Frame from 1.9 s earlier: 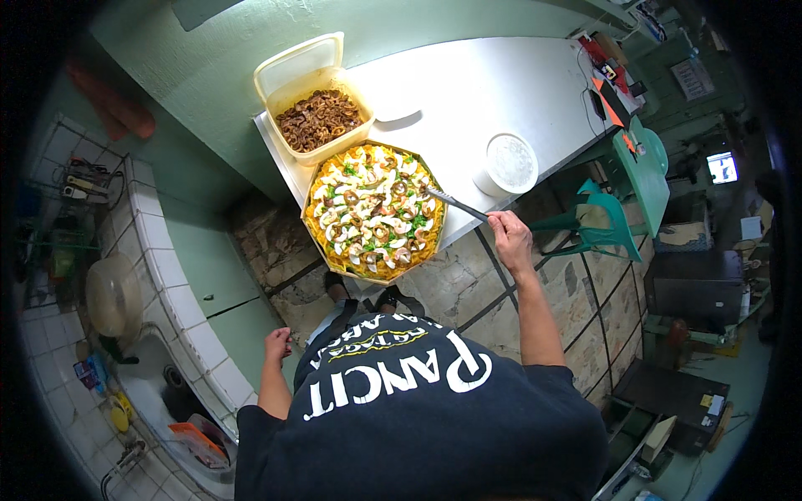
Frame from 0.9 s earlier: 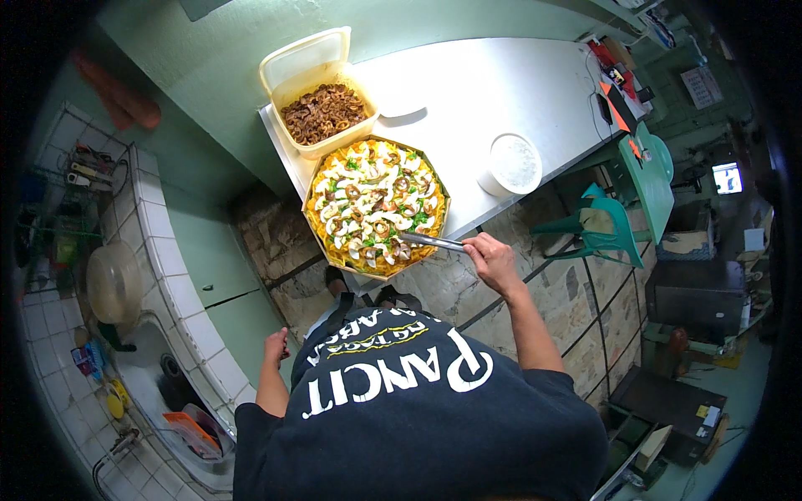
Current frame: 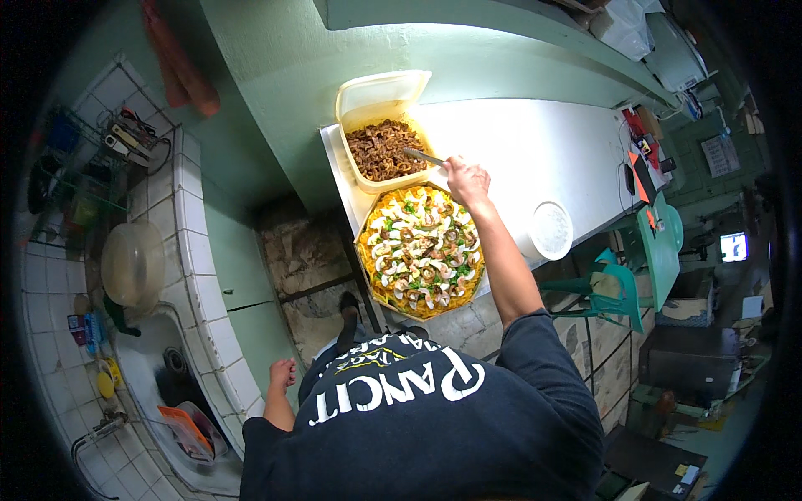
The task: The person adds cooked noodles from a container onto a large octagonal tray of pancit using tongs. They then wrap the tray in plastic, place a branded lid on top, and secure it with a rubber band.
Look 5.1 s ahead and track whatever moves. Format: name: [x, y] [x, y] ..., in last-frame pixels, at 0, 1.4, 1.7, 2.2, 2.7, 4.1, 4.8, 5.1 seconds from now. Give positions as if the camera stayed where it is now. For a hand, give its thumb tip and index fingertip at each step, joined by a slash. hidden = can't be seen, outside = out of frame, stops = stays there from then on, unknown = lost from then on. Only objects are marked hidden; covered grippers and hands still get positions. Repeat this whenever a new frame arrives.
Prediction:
metal tongs: [432, 159] [441, 155] [404, 159] [407, 160] [480, 224] [379, 150] [400, 160] [385, 163]
right hand: [447, 163]/[450, 165] [465, 176]/[466, 173] [420, 160]/[427, 164] [427, 162]/[430, 164] [508, 235]/[506, 236] [395, 147]/[401, 148] [419, 162]/[419, 163] [408, 164]/[406, 163]

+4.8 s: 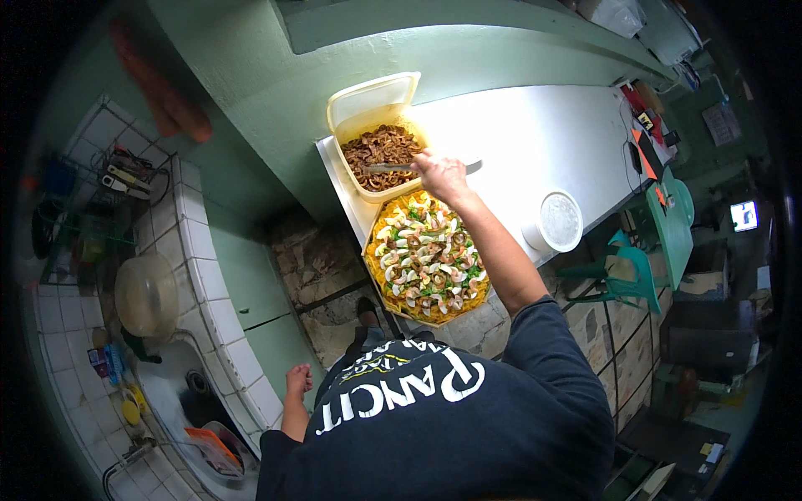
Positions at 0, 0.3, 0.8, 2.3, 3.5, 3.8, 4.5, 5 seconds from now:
metal tongs: [399, 167] [384, 171] [397, 171] [494, 234] [494, 286] [506, 274] [524, 273] [535, 249]
translucent yellow container lid: [372, 101] [372, 101] [372, 101] [372, 101] [372, 101] [372, 101] [385, 102] [398, 138]
left hand: [308, 364]/[309, 365] [306, 365]/[307, 367] [311, 367]/[311, 368] [317, 360]/[317, 362] [321, 317]/[318, 317] [333, 165]/[331, 151] [372, 90]/[365, 85] [397, 185]/[408, 172]
right hand: [418, 167]/[419, 168] [407, 170]/[405, 169] [413, 169]/[418, 168] [524, 247]/[523, 245] [518, 295]/[517, 291] [534, 288]/[532, 285] [546, 293]/[544, 291] [554, 274]/[552, 271]

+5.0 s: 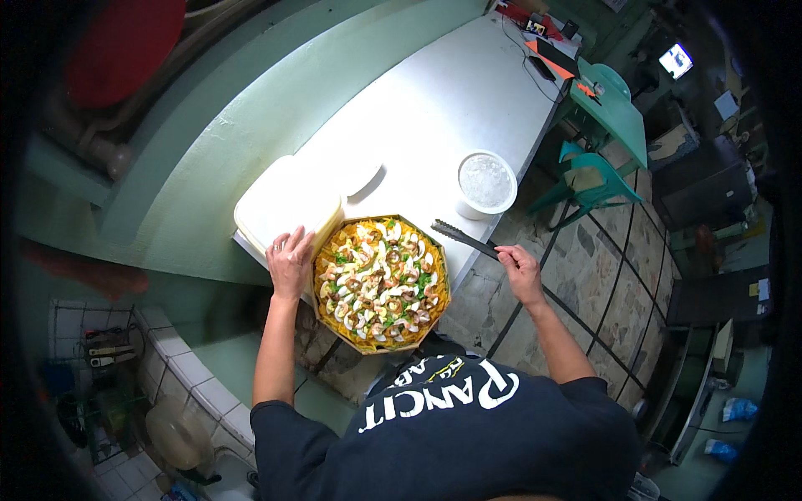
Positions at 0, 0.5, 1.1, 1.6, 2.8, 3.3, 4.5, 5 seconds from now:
metal tongs: [469, 239] [453, 196] [388, 175] [366, 166] [366, 166] hidden hidden hidden
octagonal tray of pancit: [381, 283] [381, 283] [381, 283] [381, 283] [388, 288] [386, 321] [378, 310] [376, 309]
left hand: [309, 250]/[312, 233] [334, 200]/[327, 194] [346, 171]/[344, 149] [285, 297]/[284, 291] [315, 328]/[328, 311] [317, 347]/[330, 332] [308, 303]/[325, 292] [305, 304]/[323, 292]
right hand: [502, 253]/[500, 250] [481, 210]/[475, 209] [418, 194]/[410, 177] [406, 204]/[401, 202] [441, 252]/[428, 256] [443, 266]/[427, 271] [449, 281]/[442, 273] [449, 276]/[433, 274]

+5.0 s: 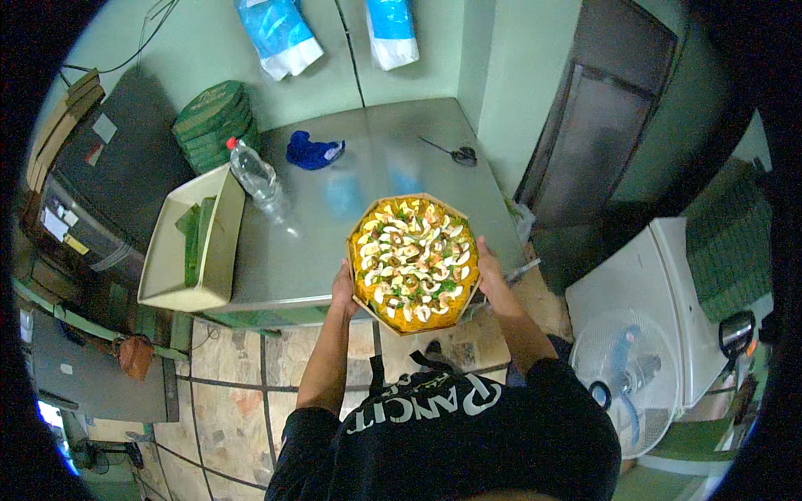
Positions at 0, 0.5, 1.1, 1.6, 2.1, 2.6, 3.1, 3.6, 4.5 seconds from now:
blue pack of plastic sheets: [278, 34] [278, 34] [278, 34] [272, 27] [216, 42] [205, 36] [197, 28] [185, 34] [290, 68]
clear plastic sheet: hidden hidden hidden hidden hidden hidden [245, 70] [242, 74] [263, 65]
left hand: [346, 261]/[365, 256] [350, 262]/[366, 262] [316, 130]/[319, 136] [301, 84]/[301, 85] [224, 78]/[233, 67] [234, 72]/[235, 66] [240, 76]/[227, 70] [226, 82]/[232, 80] [213, 102]/[219, 100]
right hand: [481, 237]/[467, 244] [478, 239]/[467, 246] [541, 277]/[542, 279] [490, 171]/[490, 179] [238, 65]/[246, 60] [244, 50]/[252, 50] [255, 39]/[261, 46] [291, 5]/[294, 9] [311, 23]/[308, 26]

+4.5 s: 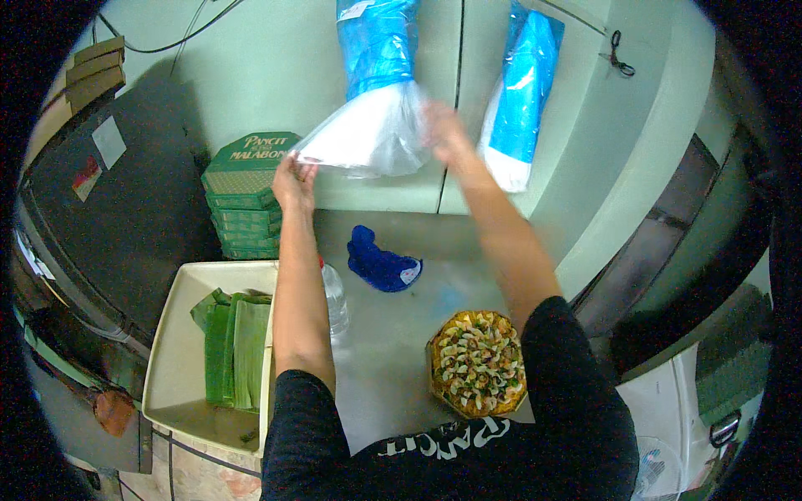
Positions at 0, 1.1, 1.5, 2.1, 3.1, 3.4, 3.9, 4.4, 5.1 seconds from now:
clear plastic sheet: [366, 134] outside outside [466, 490] outside [501, 494] [487, 485] [485, 490] [476, 376]
left hand: [290, 157]/[295, 154] outside [444, 484]/[446, 480] [484, 476]/[481, 472] outside [458, 499]/[457, 497] [410, 495]/[412, 488] outside [399, 314]/[390, 310]
right hand: [436, 104]/[430, 105] outside [498, 498]/[495, 496] [526, 468]/[523, 465] [535, 471]/[530, 471] [518, 474]/[512, 459] [532, 451]/[534, 449] [545, 456]/[541, 454] [532, 305]/[535, 313]

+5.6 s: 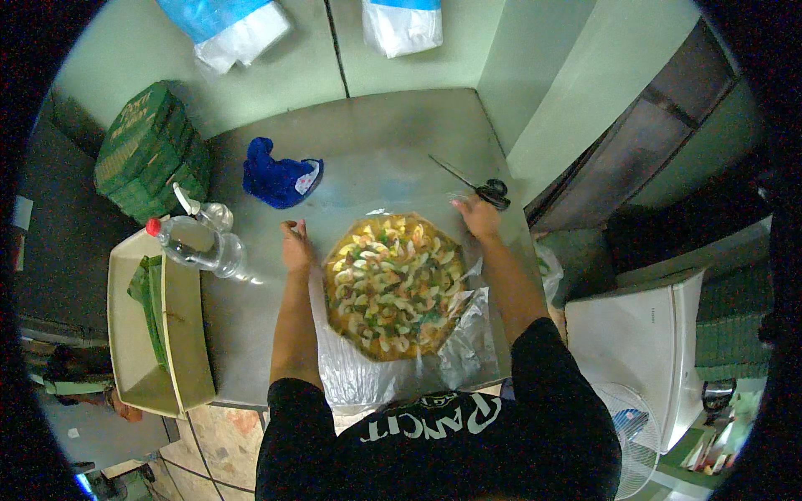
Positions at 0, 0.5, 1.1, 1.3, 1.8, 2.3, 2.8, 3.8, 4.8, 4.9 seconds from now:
green octagonal branded lid: [133, 134] [133, 134] [139, 129] [140, 129] [145, 126] [142, 123] outside [688, 321] [380, 277] [380, 269]
left hand: [299, 222]/[292, 225] [155, 268]/[155, 270] [129, 166]/[140, 176] [129, 160]/[141, 172] [122, 169]/[131, 168] [123, 142]/[127, 146] [176, 103]/[181, 89] [501, 361]/[500, 329] [284, 294]/[287, 289] [295, 280]/[294, 281]
right hand: [458, 199]/[470, 204] [580, 242]/[578, 236] [618, 400]/[616, 399] [620, 412]/[616, 411] [636, 343]/[622, 341] [627, 352]/[616, 348] [438, 195]/[439, 143] [687, 333]/[686, 327] [467, 240]/[459, 240] [463, 229]/[456, 234]

